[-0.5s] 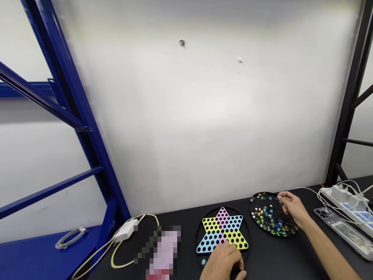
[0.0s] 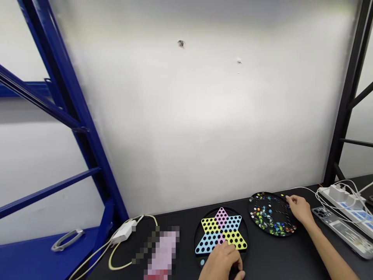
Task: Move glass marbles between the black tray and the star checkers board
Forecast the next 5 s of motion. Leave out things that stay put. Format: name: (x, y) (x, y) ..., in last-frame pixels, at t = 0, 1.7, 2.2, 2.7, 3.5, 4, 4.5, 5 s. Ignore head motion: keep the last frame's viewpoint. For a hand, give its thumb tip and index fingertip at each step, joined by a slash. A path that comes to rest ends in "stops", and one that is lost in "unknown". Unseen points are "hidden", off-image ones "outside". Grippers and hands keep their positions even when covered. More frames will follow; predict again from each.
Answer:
handful of dark blue marbles: hidden (288, 205) (287, 203) (287, 202) (283, 205) (280, 207) (279, 209) hidden
right hand: (284, 196)/(288, 202) (279, 192)/(280, 197) (282, 226)/(283, 223) (280, 192)/(283, 198) (271, 214)/(277, 217) (277, 197)/(269, 193) (273, 197)/(267, 195) (240, 211)/(252, 224)

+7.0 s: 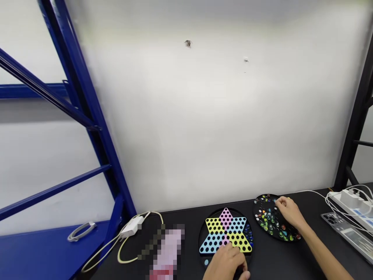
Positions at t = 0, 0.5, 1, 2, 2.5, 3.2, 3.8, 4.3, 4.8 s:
handful of light blue marbles: (276, 201) (290, 203) (291, 206) (294, 212) (279, 210) (259, 207) hidden hidden (236, 213)
left hand: (245, 277)/(243, 274) (245, 268)/(238, 271) (247, 261)/(239, 266) (242, 264)/(242, 273) (243, 262)/(244, 274) (243, 266)/(243, 271) (248, 275)/(246, 271) (248, 275)/(247, 272) (250, 275)/(248, 274)
right hand: (278, 200)/(281, 204) (286, 192)/(283, 197) (276, 192)/(277, 197) (286, 195)/(282, 202) (283, 231)/(287, 234) (255, 193)/(252, 199) (225, 204)/(232, 211) (226, 218)/(225, 210) (248, 204)/(246, 195)

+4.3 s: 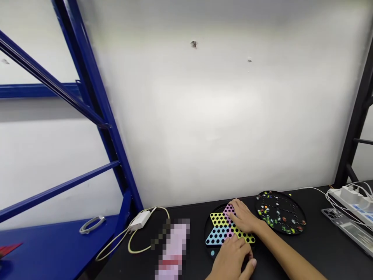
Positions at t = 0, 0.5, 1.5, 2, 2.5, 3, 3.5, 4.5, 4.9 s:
left hand: (251, 264)/(250, 261) (253, 264)/(251, 262) (252, 271)/(249, 264) (253, 271)/(249, 264) (253, 271)/(250, 264) (252, 270)/(250, 264) (252, 269)/(250, 264) (253, 270)/(246, 264) (253, 272)/(249, 264)
right hand: (230, 212)/(228, 205) (250, 200)/(248, 191) (263, 194)/(264, 195) (268, 191)/(274, 197) (263, 209)/(267, 213) (264, 209)/(266, 211) (265, 196)/(267, 203) (268, 191)/(268, 191) (277, 182)/(277, 189)

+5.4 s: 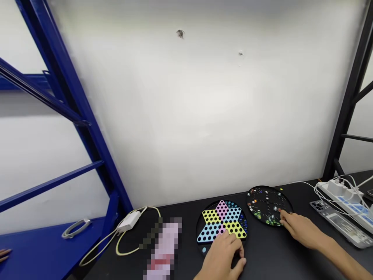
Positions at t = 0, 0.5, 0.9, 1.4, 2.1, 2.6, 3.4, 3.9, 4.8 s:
handful of yellow-green marbles: hidden hidden hidden (274, 205) hidden hidden hidden (239, 246) (239, 246)
left hand: (243, 263)/(241, 259) (242, 262)/(241, 259) (242, 264)/(240, 259) (244, 264)/(239, 258) (248, 264)/(239, 257) (228, 240)/(231, 242) (231, 245)/(232, 250) (231, 244)/(234, 249) (234, 243)/(234, 250)
right hand: (282, 218)/(283, 222) (279, 217)/(279, 222) (271, 223)/(273, 225) (266, 191)/(265, 200) (250, 211)/(254, 214) (231, 210)/(242, 223) (223, 259)/(219, 248) (264, 217)/(264, 214) (270, 209)/(269, 210)

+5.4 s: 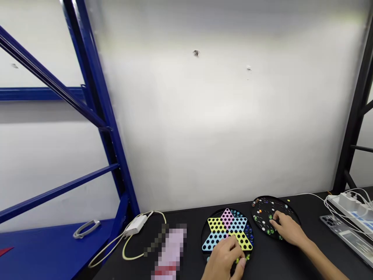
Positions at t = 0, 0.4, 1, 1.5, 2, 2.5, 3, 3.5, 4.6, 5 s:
handful of white marbles: hidden hidden (288, 206) hidden hidden hidden (260, 205) hidden (214, 263) (214, 263)
left hand: (245, 257)/(243, 264) (244, 258)/(243, 266) (245, 257)/(243, 267) (245, 258)/(242, 268) (245, 259)/(241, 268) (244, 260)/(241, 268) (214, 234)/(217, 247) (198, 230)/(203, 242) (205, 230)/(207, 246) (205, 230)/(207, 247)
right hand: (273, 219)/(277, 223) (278, 203)/(280, 213) (284, 197)/(282, 205) (287, 207)/(286, 207) (268, 193)/(269, 200) (260, 203)/(259, 203) (257, 190)/(255, 201) (206, 255)/(206, 252) (286, 218)/(291, 222) (290, 227)/(300, 238)

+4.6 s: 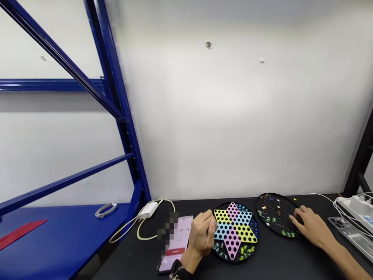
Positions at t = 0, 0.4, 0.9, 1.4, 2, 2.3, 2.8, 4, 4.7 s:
handful of red marbles: hidden hidden hidden (303, 208) hidden hidden hidden (265, 199) hidden
right hand: (291, 216)/(296, 220) (295, 225)/(304, 236) (293, 225)/(304, 237) (302, 199)/(304, 203) (276, 199)/(280, 206) (280, 190)/(278, 194) (266, 198)/(266, 198) (262, 189)/(260, 195) unknown

